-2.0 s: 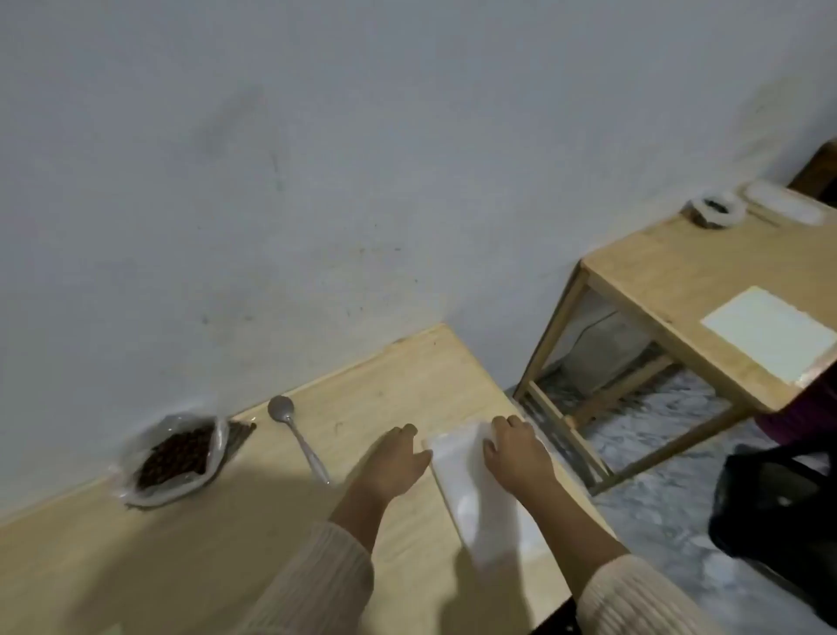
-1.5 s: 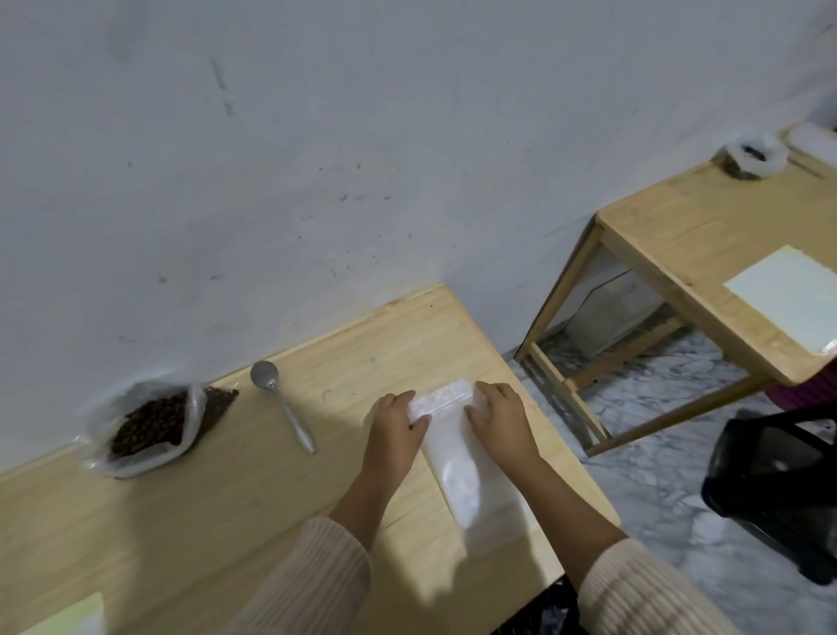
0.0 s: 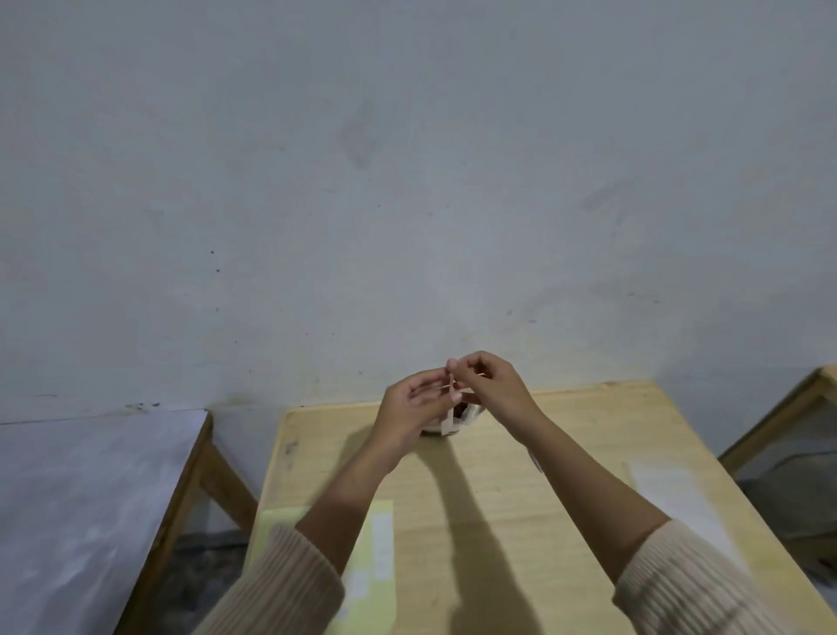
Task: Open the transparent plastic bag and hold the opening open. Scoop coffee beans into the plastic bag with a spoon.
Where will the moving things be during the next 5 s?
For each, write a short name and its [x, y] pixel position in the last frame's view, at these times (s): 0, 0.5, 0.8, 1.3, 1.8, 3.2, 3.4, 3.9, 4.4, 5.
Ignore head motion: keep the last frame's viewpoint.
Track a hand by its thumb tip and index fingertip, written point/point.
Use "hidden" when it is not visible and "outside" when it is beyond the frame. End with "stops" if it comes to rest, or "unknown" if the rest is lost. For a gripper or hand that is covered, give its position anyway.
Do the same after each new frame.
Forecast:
transparent zip plastic bag: [450, 408] [430, 411] [429, 408] [427, 408] [421, 408] [420, 405] [411, 403] [423, 401] [409, 402] [378, 421]
metal spoon: [535, 461] [535, 461] [535, 461] [535, 461] [535, 461] [535, 461] [535, 461] [515, 412] [504, 402] [469, 392]
left hand: [458, 397]/[450, 375] [420, 394]/[431, 392] [418, 394]/[419, 407] [408, 386]/[415, 396] [448, 434]/[425, 369] [446, 431]/[424, 372] [436, 429]/[405, 375] [449, 418]/[411, 376] [437, 420]/[401, 378] [405, 437]/[371, 388]
right hand: [447, 362]/[454, 374] [444, 374]/[442, 390] [450, 382]/[448, 399] [444, 382]/[452, 397] [442, 382]/[438, 398] [456, 400]/[453, 396] [513, 420]/[509, 417] [523, 427]/[520, 428] [517, 423]/[510, 416] [489, 380]/[478, 387]

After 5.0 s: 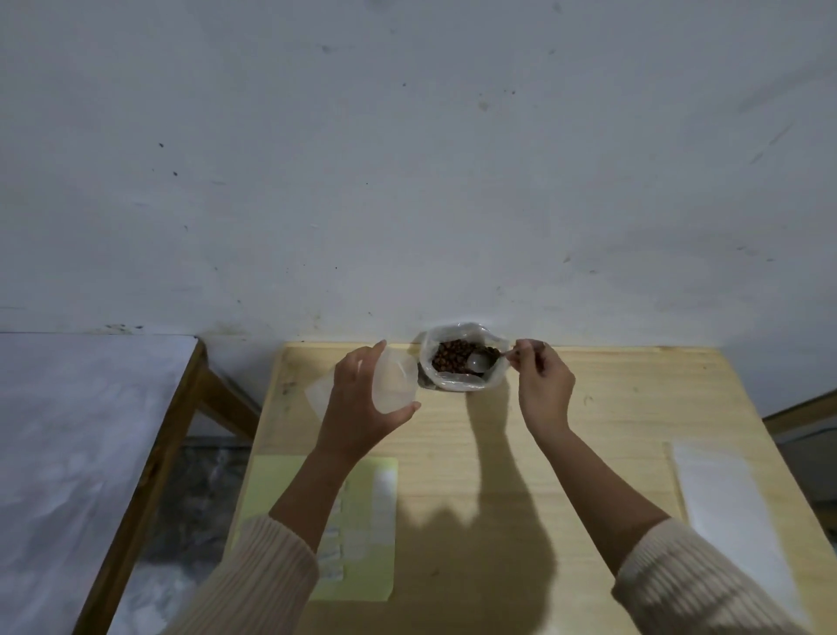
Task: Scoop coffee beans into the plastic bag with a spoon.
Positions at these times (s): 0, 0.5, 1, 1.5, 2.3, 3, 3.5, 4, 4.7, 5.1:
transparent zip plastic bag: [386, 385] [405, 390] [438, 380] [413, 382] [405, 378] [397, 382] [381, 392] [417, 385] [371, 392] [372, 398]
metal spoon: [500, 356] [519, 367] [535, 366] [519, 360] [503, 354] [503, 355] [479, 370] [485, 369] [478, 376] [473, 385]
left hand: [417, 403]/[379, 340] [436, 425]/[410, 348] [469, 407]/[441, 333] [440, 413]/[411, 339] [431, 408]/[402, 338] [424, 407]/[392, 337] [408, 421]/[374, 350] [451, 406]/[420, 332] [400, 428]/[364, 358] [404, 423]/[368, 349]
right hand: [526, 343]/[512, 351] [550, 371]/[543, 365] [567, 346]/[555, 353] [545, 363]/[532, 359] [547, 360]/[535, 353] [537, 357]/[523, 355] [506, 369]/[497, 366] [529, 356]/[514, 357] [516, 386]/[505, 374] [518, 404]/[513, 394]

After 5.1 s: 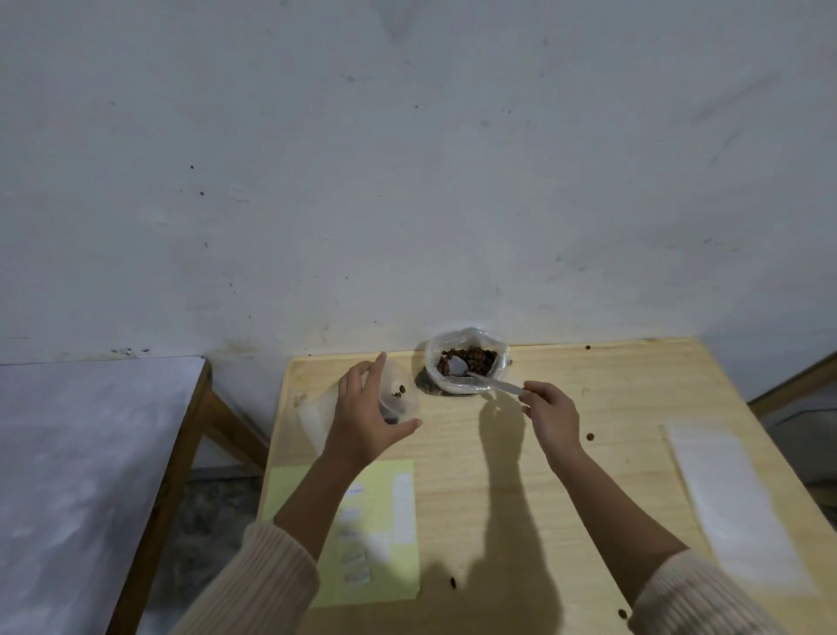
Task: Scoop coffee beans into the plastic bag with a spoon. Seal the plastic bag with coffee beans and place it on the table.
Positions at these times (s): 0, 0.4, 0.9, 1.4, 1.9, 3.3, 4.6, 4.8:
transparent zip plastic bag: [390, 398] [447, 394] [453, 411] [473, 404] [474, 407] [544, 513] [541, 504] [541, 504]
left hand: [422, 419]/[382, 352] [474, 421]/[444, 343] [469, 400]/[443, 338] [456, 347]/[447, 337] [471, 368]/[464, 355] [522, 456]/[518, 436] [712, 468]/[679, 430] [714, 464]/[680, 424]
right hand: [526, 396]/[519, 388] [482, 396]/[474, 390] [489, 384]/[481, 375] [513, 356]/[507, 355] [500, 371]/[506, 359] [569, 457]/[581, 444] [748, 472]/[748, 447] [747, 467]/[749, 441]

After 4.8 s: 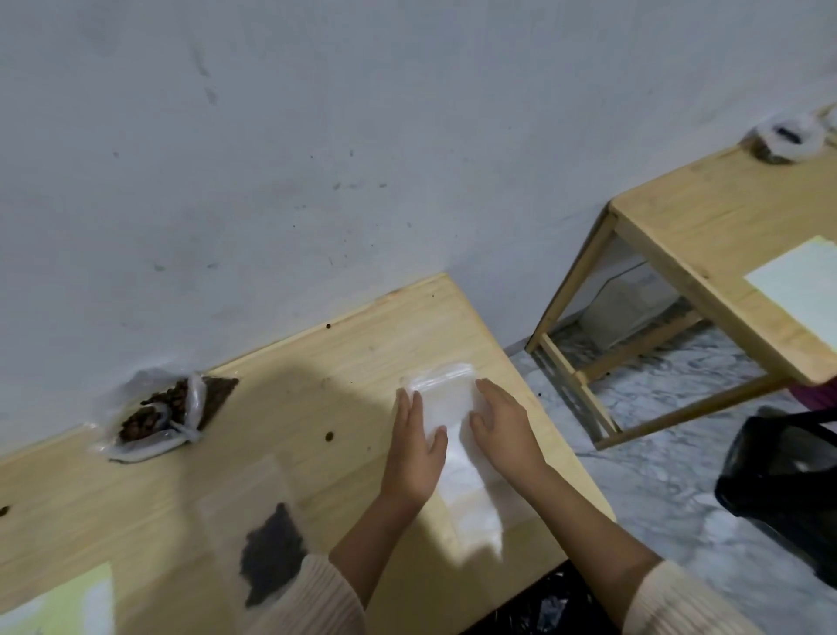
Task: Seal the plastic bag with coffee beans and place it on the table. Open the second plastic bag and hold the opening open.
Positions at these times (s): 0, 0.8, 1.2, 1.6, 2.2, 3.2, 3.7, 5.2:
transparent zip plastic bag: [460, 448] [250, 437] outside outside outside outside outside outside
left hand: [441, 421]/[412, 387] [188, 383]/[178, 352] outside outside outside outside outside [5, 569]/outside
right hand: [474, 410]/[481, 377] [264, 373]/[255, 334] outside outside outside outside outside outside

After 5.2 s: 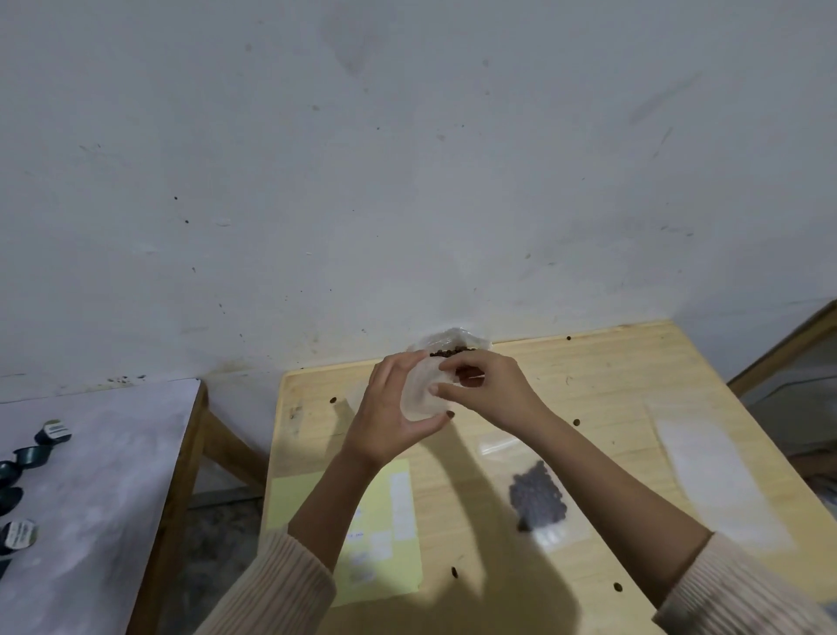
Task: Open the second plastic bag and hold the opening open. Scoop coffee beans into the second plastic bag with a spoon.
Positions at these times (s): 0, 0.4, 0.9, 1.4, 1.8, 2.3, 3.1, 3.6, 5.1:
transparent zip plastic bag: [418, 391] [391, 384] [405, 379] [405, 389] [412, 389] [423, 386] [402, 396] [421, 383] [411, 387]
metal spoon: hidden [469, 373] [471, 349] [472, 362] [492, 352] [501, 346] [484, 363] [482, 347] [469, 356]
left hand: [449, 413]/[430, 350] [424, 401]/[388, 346] [439, 393]/[399, 345] [434, 403]/[395, 350] [437, 408]/[400, 348] [447, 409]/[412, 345] [428, 420]/[390, 355] [451, 409]/[415, 345] [444, 403]/[406, 340]
right hand: [431, 388]/[437, 369] [488, 385]/[490, 371] [491, 338]/[480, 345] [494, 352]/[481, 358] [529, 340]/[511, 344] [537, 331]/[522, 337] [515, 359]/[501, 359] [516, 334]/[501, 339] [502, 339]/[487, 345]

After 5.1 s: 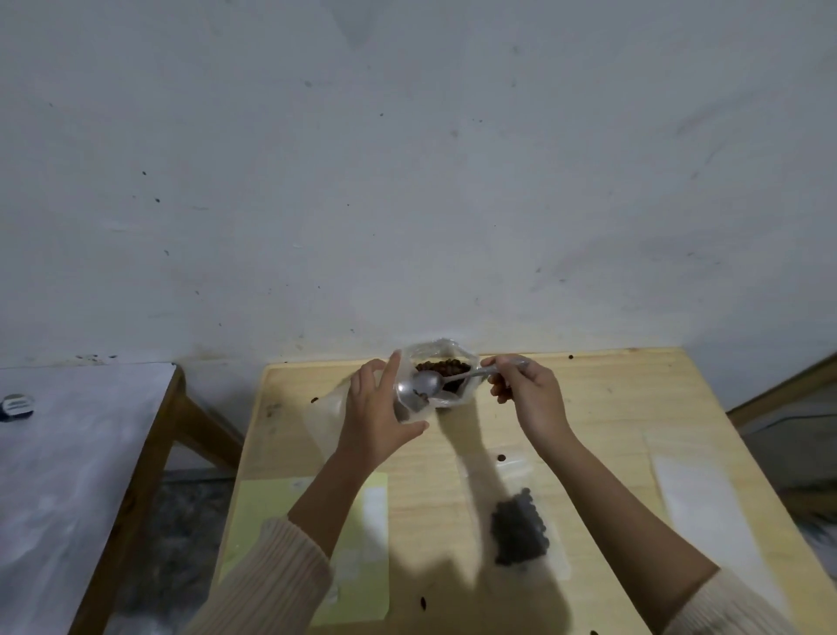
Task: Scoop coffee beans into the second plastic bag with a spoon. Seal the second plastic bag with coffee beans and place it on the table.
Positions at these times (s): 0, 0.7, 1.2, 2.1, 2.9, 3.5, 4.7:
transparent zip plastic bag: [396, 401] [349, 417] [412, 418] [410, 422] [423, 435] [435, 437] [520, 539]
metal spoon: [462, 376] [457, 395] [463, 400] [477, 409] stops
left hand: [430, 421]/[396, 349] [381, 443]/[339, 373] [443, 443]/[405, 361] [399, 365]/[393, 356] [414, 382]/[409, 378] [440, 402]/[431, 384] [480, 494]/[478, 489]
right hand: [500, 361]/[483, 366] [486, 412]/[483, 404] [445, 426]/[436, 411] [453, 385]/[450, 381] [428, 394]/[443, 390] [475, 407]/[473, 398] [528, 480]/[537, 480]

